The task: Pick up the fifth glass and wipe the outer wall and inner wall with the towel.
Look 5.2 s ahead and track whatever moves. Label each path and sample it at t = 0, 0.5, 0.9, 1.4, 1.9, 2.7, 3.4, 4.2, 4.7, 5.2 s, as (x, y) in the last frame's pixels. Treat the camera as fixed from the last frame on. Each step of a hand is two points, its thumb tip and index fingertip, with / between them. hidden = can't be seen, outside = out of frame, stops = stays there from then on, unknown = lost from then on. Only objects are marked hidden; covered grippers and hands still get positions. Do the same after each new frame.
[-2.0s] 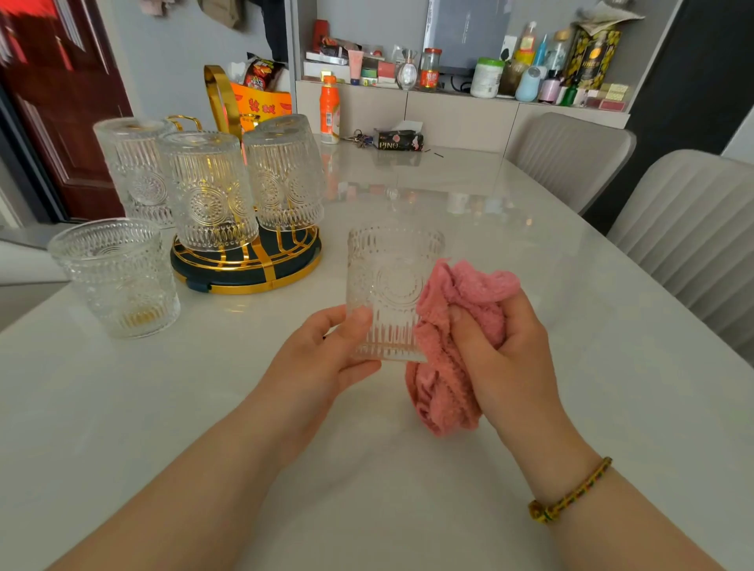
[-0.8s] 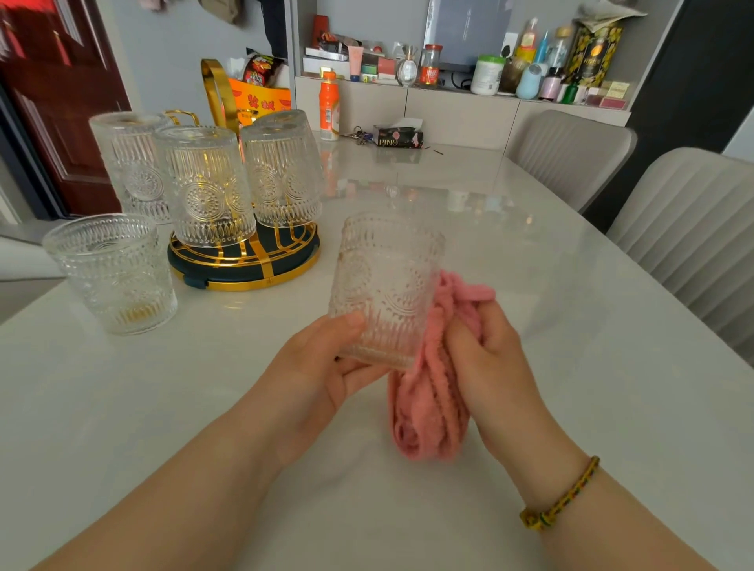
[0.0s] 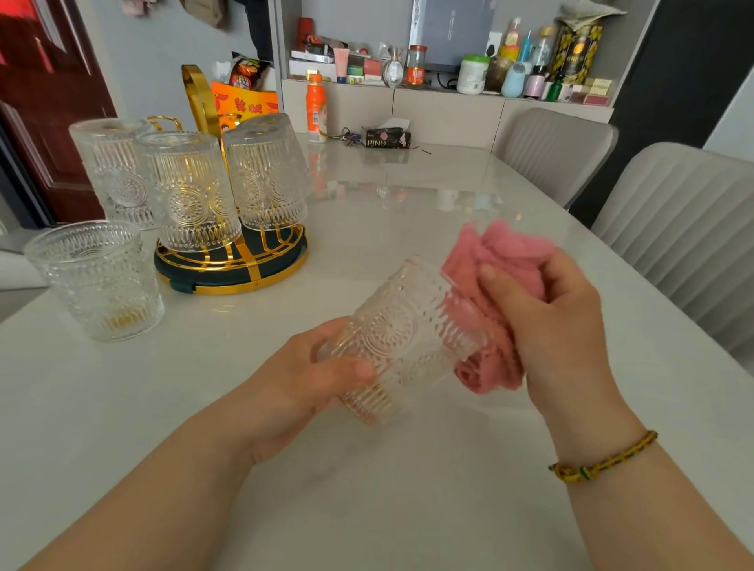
clear embossed glass: (401, 339) (396, 343) (385, 321) (400, 344) (406, 352) (405, 350) (408, 345) (382, 362) (407, 328) (409, 331)
pink towel: (492, 300) (447, 324) (464, 295) (417, 338) (409, 351) (412, 353) (414, 348) (392, 362) (413, 329) (415, 329)
left hand: (386, 406)/(402, 333) (371, 383)/(401, 330) (313, 367)/(393, 315) (342, 384)/(413, 345) (368, 296)/(394, 320) (395, 378)/(368, 277) (381, 375)/(377, 289) (338, 306)/(393, 350) (371, 389)/(371, 282) (387, 403)/(362, 261)
right hand: (472, 264)/(492, 245) (442, 315)/(438, 306) (495, 288)/(481, 230) (422, 305)/(410, 303) (418, 361)/(410, 331) (411, 339)/(404, 330) (434, 358)/(408, 315) (415, 392)/(397, 343) (444, 350)/(425, 306) (445, 324)/(418, 313)

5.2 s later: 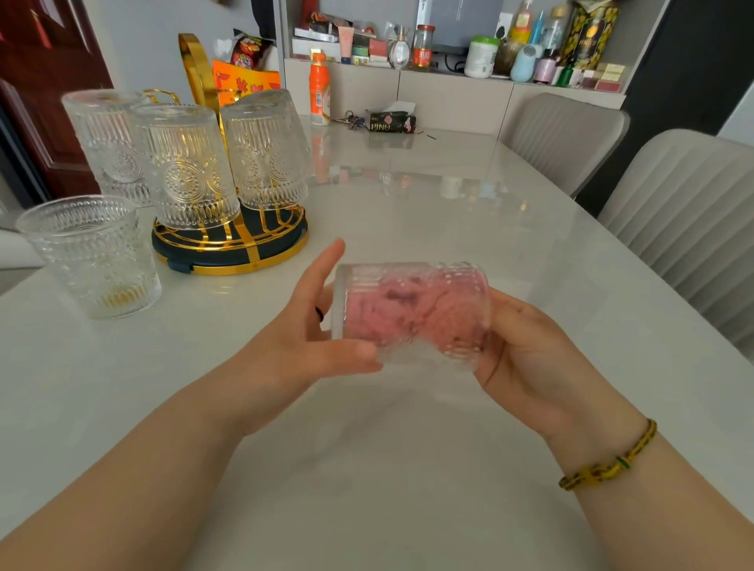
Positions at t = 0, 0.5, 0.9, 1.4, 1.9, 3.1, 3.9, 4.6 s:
clear embossed glass: (410, 312) (396, 332) (405, 322) (401, 310) (391, 331) (373, 286) (336, 237) (382, 306)
pink towel: (416, 311) (405, 332) (415, 323) (414, 312) (402, 328) (455, 301) (448, 344) (496, 286)
left hand: (386, 383)/(364, 239) (343, 286)/(387, 313) (369, 341)/(383, 285) (368, 345)/(401, 290) (362, 274)/(393, 311) (333, 289)/(356, 262) (306, 274)/(318, 218) (384, 379)/(388, 296)
right hand: (448, 306)/(420, 294) (428, 345)/(409, 315) (433, 343)/(421, 309) (440, 314)/(425, 279) (435, 354)/(412, 316) (458, 294)/(484, 295) (437, 303)/(417, 300) (495, 277)/(492, 253)

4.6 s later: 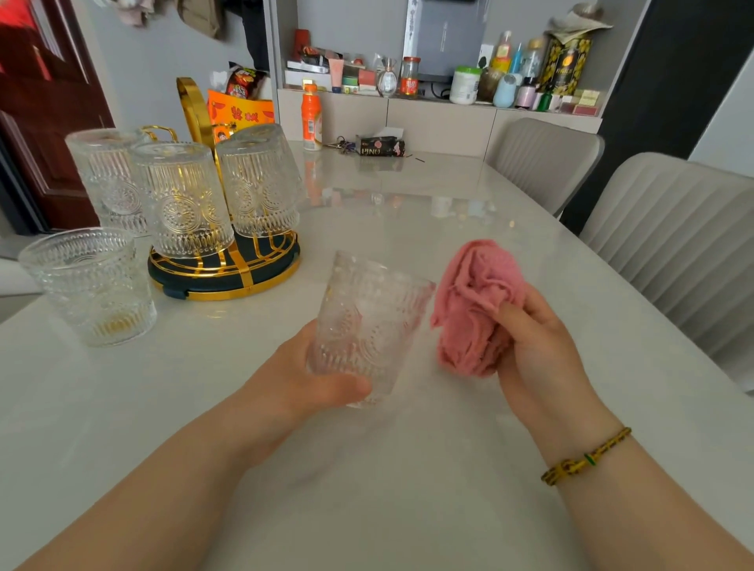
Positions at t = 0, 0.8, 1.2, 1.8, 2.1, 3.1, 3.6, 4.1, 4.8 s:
clear embossed glass: (368, 330) (407, 379) (409, 373) (382, 369) (381, 357) (384, 365) (390, 365) (384, 365) (382, 360)
pink towel: (476, 307) (450, 361) (450, 346) (443, 360) (445, 373) (441, 359) (448, 356) (447, 364) (442, 365)
left hand: (369, 401)/(374, 320) (393, 466)/(411, 346) (382, 326)/(398, 323) (346, 286)/(370, 315) (339, 289)/(362, 305) (354, 308)/(387, 340) (345, 317)/(395, 363) (327, 308)/(389, 343) (341, 314)/(388, 333)
right hand: (476, 299)/(471, 277) (416, 360)/(405, 313) (423, 329)/(417, 311) (421, 325)/(409, 314) (418, 320)/(410, 306) (419, 320)/(411, 303) (426, 320)/(412, 300) (422, 320)/(419, 312) (423, 318)/(416, 308)

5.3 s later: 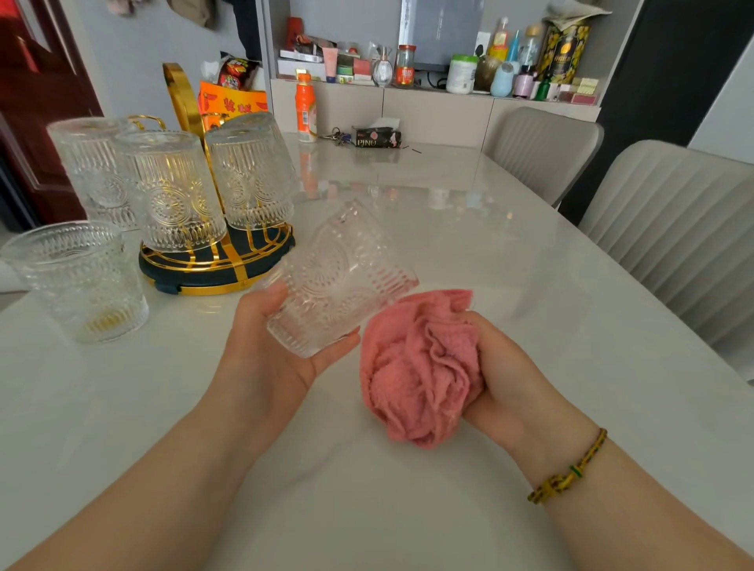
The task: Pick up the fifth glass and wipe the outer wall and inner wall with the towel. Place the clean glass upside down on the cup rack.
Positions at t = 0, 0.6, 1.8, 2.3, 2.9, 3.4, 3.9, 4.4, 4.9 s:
clear embossed glass: (338, 280) (323, 283) (298, 277) (305, 277) (327, 287) (292, 273) outside (5, 3) (102, 79)
pink towel: (421, 365) (430, 348) (375, 385) (391, 379) (397, 371) (394, 366) (301, 321) (292, 325) (291, 319)
left hand: (307, 281)/(331, 253) (369, 348)/(351, 281) (357, 326)/(308, 262) (369, 336)/(318, 266) (387, 351)/(339, 271) (342, 329)/(280, 262) outside (58, 5)/outside (144, 74)/outside
right hand: (422, 312)/(405, 318) (427, 309)/(406, 297) (394, 289)/(355, 330) (388, 306)/(361, 301) (405, 308)/(382, 316) (390, 299)/(385, 321) (295, 273)/(283, 295) (292, 287)/(283, 299) (284, 290)/(266, 294)

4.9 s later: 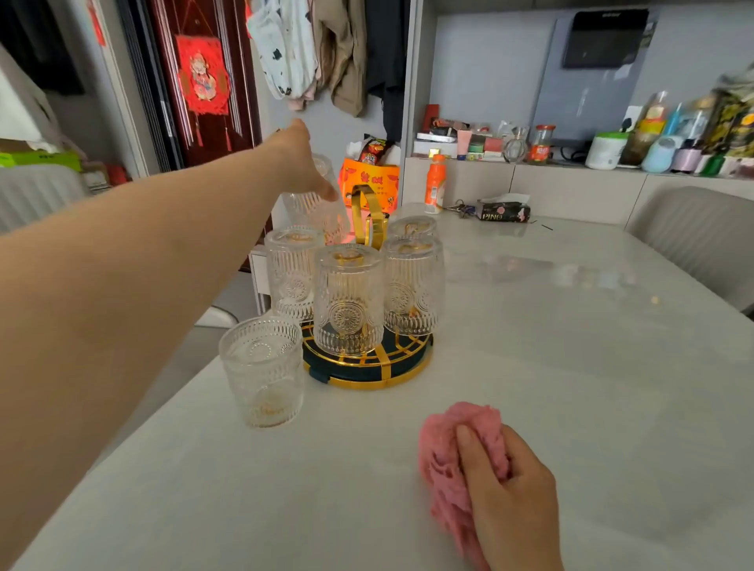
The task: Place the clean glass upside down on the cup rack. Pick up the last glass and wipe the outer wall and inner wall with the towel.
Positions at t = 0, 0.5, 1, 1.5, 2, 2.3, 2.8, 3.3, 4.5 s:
clear embossed glass: (313, 205) (327, 235) (321, 233) stops
pink towel: (459, 471) (460, 469) (460, 478) (438, 504) (425, 557) outside (428, 546) outside outside
left hand: (341, 196)/(302, 137) (346, 240)/(331, 208) (334, 219)/(319, 197) (384, 499)/(405, 382) (368, 550)/(385, 491) outside/(411, 539) (428, 478)/(422, 467) (358, 458)/(363, 482) (368, 529)/(359, 538)
right hand: (447, 426)/(439, 440) (446, 417)/(442, 433) (457, 420)/(453, 434) (426, 441)/(454, 448) outside/(469, 494) (469, 554)/(458, 505) (448, 492)/(459, 515) (413, 460)/(408, 488) outside/(396, 494)

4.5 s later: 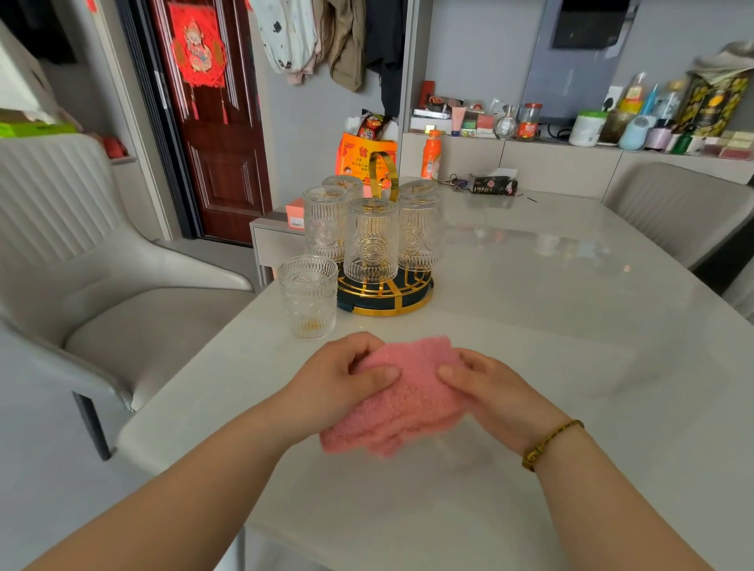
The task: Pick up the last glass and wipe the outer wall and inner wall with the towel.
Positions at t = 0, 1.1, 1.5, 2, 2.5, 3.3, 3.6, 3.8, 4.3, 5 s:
pink towel: (396, 396) (444, 373) (484, 366) (529, 357) (539, 359) (534, 391) (556, 375) (531, 392) (529, 376) (552, 373)
clear embossed glass: (309, 297) (310, 298) (381, 317) (472, 328) (488, 347) (477, 335) (500, 348) (483, 329) (489, 335) (502, 342)
left hand: (399, 366)/(397, 364) (335, 313)/(284, 286) (411, 338)/(376, 306) (492, 337)/(488, 334) (497, 357)/(501, 352) (487, 345)/(490, 345) (507, 367)/(505, 351) (500, 343)/(472, 330) (509, 342)/(492, 341) (528, 373)/(530, 351)
right hand: (418, 379)/(414, 360) (478, 323)/(477, 323) (517, 314)/(524, 312) (524, 341)/(517, 309) (526, 351)/(513, 329) (512, 352)/(523, 346) (544, 327)/(558, 323) (525, 344)/(529, 331) (510, 359)/(509, 339) (539, 345)/(543, 335)

